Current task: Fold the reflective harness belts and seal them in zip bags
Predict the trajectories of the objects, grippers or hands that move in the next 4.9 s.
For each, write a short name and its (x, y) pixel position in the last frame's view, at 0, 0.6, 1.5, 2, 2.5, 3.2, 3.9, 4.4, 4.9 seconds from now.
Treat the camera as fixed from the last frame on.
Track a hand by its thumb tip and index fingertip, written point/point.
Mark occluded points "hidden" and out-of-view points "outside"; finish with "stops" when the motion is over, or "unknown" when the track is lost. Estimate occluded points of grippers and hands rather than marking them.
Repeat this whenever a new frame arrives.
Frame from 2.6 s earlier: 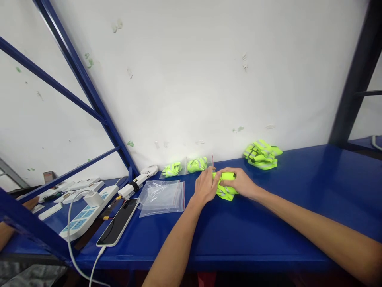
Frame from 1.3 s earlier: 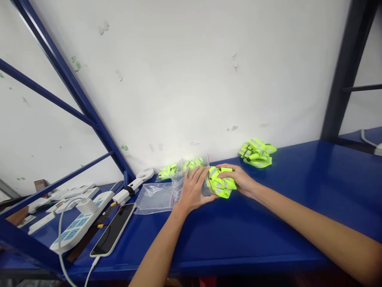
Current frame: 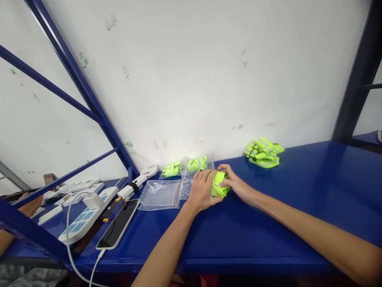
neon yellow reflective harness belt: (211, 185) (196, 186) (201, 191) (202, 191) (203, 191) (203, 192) (204, 193) stops
clear zip bag: (194, 187) (203, 188) (212, 190) (212, 189) (209, 189) (209, 188) (210, 189) stops
left hand: (223, 196)/(219, 172) (230, 194)/(228, 172) (223, 177)/(219, 179) (221, 178)/(217, 174) (216, 168)/(217, 172) (213, 166)/(213, 171) (214, 166)/(214, 170) (218, 169)/(218, 173) (220, 171)/(220, 174)

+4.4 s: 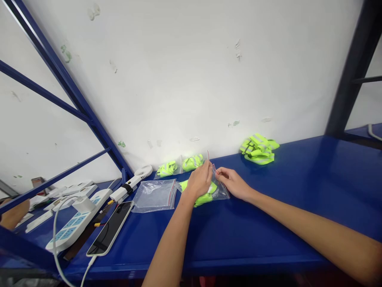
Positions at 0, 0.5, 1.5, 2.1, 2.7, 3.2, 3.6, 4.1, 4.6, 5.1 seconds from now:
left hand: (212, 168)/(213, 171) (215, 169)/(215, 173) (198, 161)/(200, 165) (200, 162)/(202, 167) stops
right hand: (214, 174)/(218, 179) (216, 172)/(215, 176) (219, 180)/(218, 177) (219, 184)/(220, 182) (219, 183)/(221, 184) (220, 186)/(220, 183) (221, 191)/(222, 186) (224, 195)/(226, 190) (221, 186)/(222, 186) (218, 184)/(221, 186)

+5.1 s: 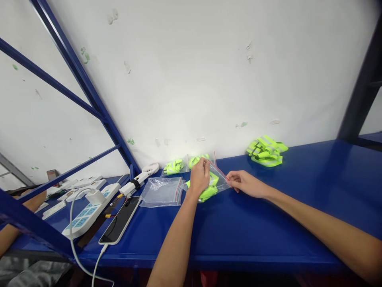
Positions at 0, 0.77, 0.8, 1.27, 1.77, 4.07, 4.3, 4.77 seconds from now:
neon yellow reflective harness belt: (207, 188) (232, 159) stops
clear zip bag: (210, 183) (234, 158) stops
neon yellow reflective harness belt: (264, 148) (264, 148) (264, 148) (264, 148) (261, 149) (231, 218) (233, 212) (230, 221)
left hand: (209, 163)/(210, 167) (249, 204)/(250, 201) (247, 202)/(248, 200) (229, 187)/(230, 186) (229, 186)/(233, 187) (221, 171)/(225, 153) (217, 172)/(217, 160) (214, 173)/(212, 168)
right hand: (226, 183)/(228, 185) (250, 155)/(249, 155) (249, 155)/(248, 155) (235, 160)/(243, 169) (263, 149)/(266, 140) (227, 177)/(227, 177) (224, 163)/(218, 159) (222, 174)/(218, 166)

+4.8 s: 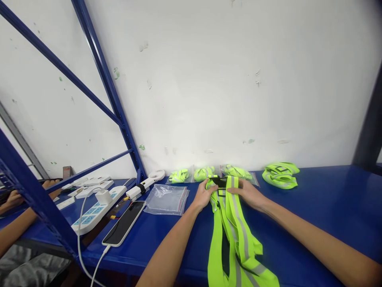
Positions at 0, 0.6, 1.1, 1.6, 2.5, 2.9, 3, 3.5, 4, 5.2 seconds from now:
neon yellow reflective harness belt: (234, 235) (239, 230) (239, 232) (243, 230) (244, 232) (242, 236) (236, 237) (237, 228) (242, 230) (234, 205)
left hand: (219, 186)/(218, 180) (217, 187)/(227, 186) (220, 184)/(223, 181) (223, 186)/(229, 184) (223, 190)/(218, 176) (222, 188)/(222, 176) (220, 186)/(223, 179) (225, 188)/(214, 175) (221, 180)/(234, 187) (224, 192)/(220, 177)
right hand: (228, 188)/(224, 179) (229, 182)/(224, 177) (228, 185)/(226, 173) (233, 189)/(231, 185) (231, 188)/(229, 176) (231, 189)/(233, 182) (234, 182)/(236, 184) (233, 190)/(230, 174) (235, 194)/(228, 180) (233, 185)/(231, 173)

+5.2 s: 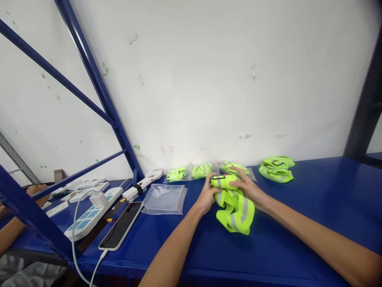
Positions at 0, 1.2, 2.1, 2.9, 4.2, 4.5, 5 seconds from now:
neon yellow reflective harness belt: (233, 203) (226, 187) (232, 186) (230, 190) (230, 184) (229, 186) (230, 183)
clear zip bag: hidden hidden hidden hidden (195, 185) (203, 193) (200, 194)
left hand: (222, 190)/(217, 174) (225, 187)/(215, 173) (221, 194)/(234, 189) unknown
right hand: (231, 182)/(229, 170) (229, 189)/(224, 179) (231, 177)/(229, 176) (231, 191)/(227, 174) (231, 182)/(231, 173) (229, 184)/(228, 177) (229, 184)/(232, 171)

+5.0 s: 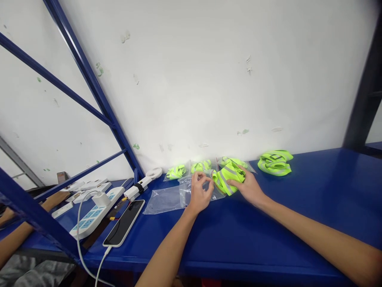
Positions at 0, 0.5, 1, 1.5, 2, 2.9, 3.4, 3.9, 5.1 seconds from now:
neon yellow reflective harness belt: (228, 178) (229, 178) (230, 179) (228, 178) (230, 177) (231, 177) (230, 178) (229, 177) (222, 185)
clear zip bag: (198, 190) (193, 191) (198, 191) (200, 188) (197, 190) (210, 202) (213, 203) (215, 206) (206, 200)
left hand: (212, 181)/(213, 184) (229, 200)/(215, 168) (236, 196)/(222, 168) (233, 201)/(217, 165) (231, 200)/(217, 166) (227, 200)/(215, 170) (227, 199)/(213, 168) (228, 195)/(216, 177) (219, 195)/(217, 173)
right hand: (227, 180)/(230, 166) (227, 178)/(230, 166) (226, 175)/(228, 169) (225, 179)/(227, 166) (227, 178)/(231, 164) (235, 174)/(224, 167) (232, 176)/(225, 165) (229, 180)/(229, 165) (229, 190)/(217, 176)

